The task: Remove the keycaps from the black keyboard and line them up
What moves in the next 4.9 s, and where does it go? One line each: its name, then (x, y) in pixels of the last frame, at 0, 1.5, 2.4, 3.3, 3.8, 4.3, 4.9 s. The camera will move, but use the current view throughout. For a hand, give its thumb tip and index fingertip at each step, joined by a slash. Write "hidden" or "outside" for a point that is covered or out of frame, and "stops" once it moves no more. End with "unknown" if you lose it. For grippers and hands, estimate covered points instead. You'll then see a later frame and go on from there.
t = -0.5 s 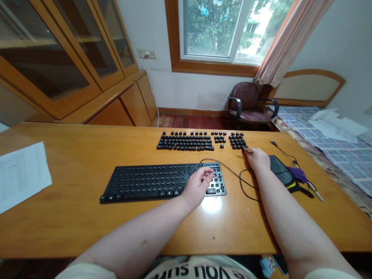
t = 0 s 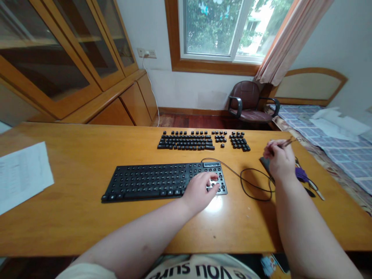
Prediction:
metal tweezers: (285, 144) (225, 170) (222, 185) (220, 184) (231, 172) (236, 164) (243, 165)
wide black keycap: (213, 190) (213, 190) (213, 190) (213, 190) (219, 185) (210, 182) (232, 162)
left hand: (218, 187)/(218, 179) (216, 197)/(212, 187) (218, 194)/(215, 192) (216, 190)/(216, 190) (220, 190)/(223, 183) (218, 187)/(218, 178) (215, 182)/(212, 168)
right hand: (270, 146)/(262, 144) (221, 172)/(219, 178) (217, 188)/(215, 190) (216, 186)/(214, 188) (228, 171)/(223, 178) (235, 166)/(227, 163) (240, 165)/(233, 162)

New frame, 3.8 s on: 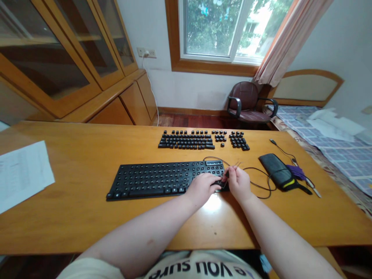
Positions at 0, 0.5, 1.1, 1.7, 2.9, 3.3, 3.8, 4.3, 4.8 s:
metal tweezers: (231, 170) (236, 163) (242, 164) (243, 155) (240, 153) (243, 151) (232, 165) (215, 174) (209, 184)
wide black keycap: (220, 183) (210, 180) (232, 161) (238, 155) (237, 150) stops
left hand: (221, 189)/(223, 181) (218, 186)/(219, 176) (216, 180)/(213, 167) (214, 177)/(213, 167) (214, 177)/(214, 168) (214, 177)/(215, 169) (206, 196)/(205, 184) (207, 195)/(206, 183) (204, 191)/(204, 188)
right hand: (228, 169)/(223, 176) (235, 165)/(227, 162) (239, 164)/(233, 161) (241, 155)/(240, 155) (239, 154)/(236, 150) (241, 153)/(239, 149) (228, 167)/(222, 171) (210, 176)/(209, 179) (203, 188)/(203, 187)

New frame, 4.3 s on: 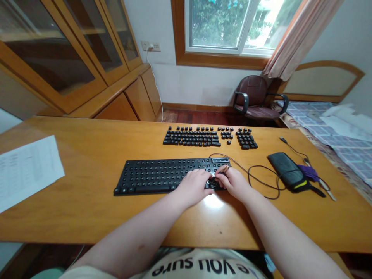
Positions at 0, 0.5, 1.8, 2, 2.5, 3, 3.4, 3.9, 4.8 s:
metal tweezers: (221, 172) (215, 182) (217, 174) (216, 183) (218, 185) (219, 185) (220, 181) (239, 171) (231, 173)
small black keycap: (209, 185) (209, 185) (209, 185) (209, 185) (209, 185) (209, 185) (209, 185) (209, 176) (207, 179)
left hand: (213, 193)/(212, 181) (210, 190)/(210, 186) (214, 192)/(213, 185) (214, 189)/(211, 186) (216, 189)/(212, 186) (216, 188)/(213, 185) (217, 191)/(214, 186) (214, 178)/(217, 172) (216, 186)/(218, 168)
right hand: (217, 174)/(216, 177) (209, 186)/(209, 186) (214, 176)/(214, 179) (211, 186)/(212, 185) (212, 186)/(212, 185) (213, 185)/(213, 185) (217, 181)/(215, 183) (230, 171)/(225, 174) (223, 172)/(219, 174)

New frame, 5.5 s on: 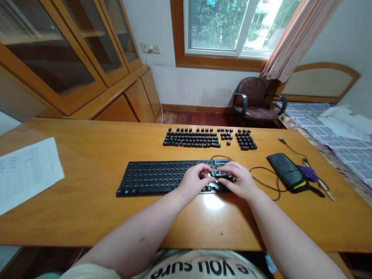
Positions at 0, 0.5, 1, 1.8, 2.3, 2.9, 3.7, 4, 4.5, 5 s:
metal tweezers: (229, 175) (225, 180) (240, 143) (239, 144) (238, 143) (237, 145) (241, 143) (238, 159) (217, 172) (214, 185)
small black keycap: (209, 176) (217, 178) (236, 146) stops
left hand: (214, 179)/(212, 173) (216, 184)/(214, 174) (212, 177)/(212, 169) (212, 176)/(212, 169) (212, 176)/(212, 170) (212, 176)/(212, 170) (212, 177)/(211, 170) (213, 197)/(210, 183) (211, 197)/(207, 185) (213, 192)/(210, 189)
right hand: (222, 178)/(219, 171) (220, 180)/(217, 176) (237, 148)/(238, 146) (236, 149)/(237, 147) (235, 149)/(236, 146) (235, 148)/(236, 145) (237, 142)/(239, 143) (234, 161)/(228, 166) (212, 176)/(211, 182) (209, 188)/(209, 188)

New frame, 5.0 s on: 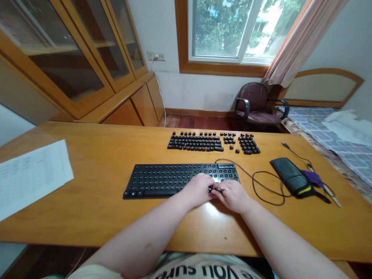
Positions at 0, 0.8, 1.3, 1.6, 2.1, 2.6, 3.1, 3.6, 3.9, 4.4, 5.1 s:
metal tweezers: (217, 188) (223, 178) (231, 178) (230, 180) (234, 175) (236, 189) (226, 183) (247, 158) (239, 149) stops
small black keycap: (212, 190) (213, 187) (212, 182) (211, 183) (215, 179) (211, 175) (214, 176) (239, 156) (233, 148) stops
left hand: (217, 196)/(214, 193) (219, 195)/(219, 190) (216, 186)/(218, 181) (218, 187)/(219, 183) (217, 181)/(219, 179) (213, 172)/(213, 171) (214, 175)/(213, 169) (214, 173)/(213, 168) stops
right hand: (213, 191)/(213, 191) (219, 177)/(220, 185) (224, 178)/(219, 179) (222, 181)/(218, 183) (228, 177)/(222, 179) (224, 190)/(219, 188) (220, 182)/(215, 174) (235, 163)/(235, 159) (236, 150)/(237, 148) (233, 153)/(234, 151) (234, 153)/(236, 151)

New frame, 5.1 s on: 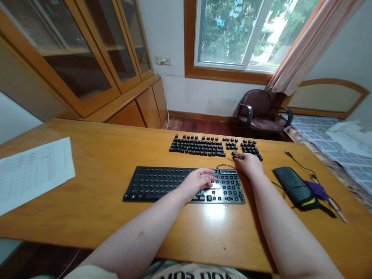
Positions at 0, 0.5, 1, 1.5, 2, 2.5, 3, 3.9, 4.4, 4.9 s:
metal tweezers: (239, 157) (243, 160) (219, 185) (214, 199) (216, 191) (218, 185) (237, 179) (235, 178) (237, 175) (230, 188)
small black keycap: (209, 198) (209, 198) (209, 198) (209, 198) (209, 198) (210, 195) (209, 186) (210, 188) (215, 182) (219, 185)
left hand: (214, 177)/(214, 173) (216, 206)/(214, 193) (212, 208)/(210, 194) (209, 202)/(209, 200) (212, 204)/(210, 199) (214, 203)/(211, 198) (215, 187)/(219, 182) (215, 191)/(220, 180) (214, 185)/(216, 179) (219, 192)/(216, 183)
right hand: (236, 159)/(238, 157) (243, 164)/(235, 161) (216, 189)/(218, 192) (211, 202)/(207, 200) (213, 195)/(212, 200) (214, 191)/(213, 197) (227, 181)/(222, 182) (225, 180)/(222, 181) (230, 176)/(228, 177) (221, 190)/(218, 184)

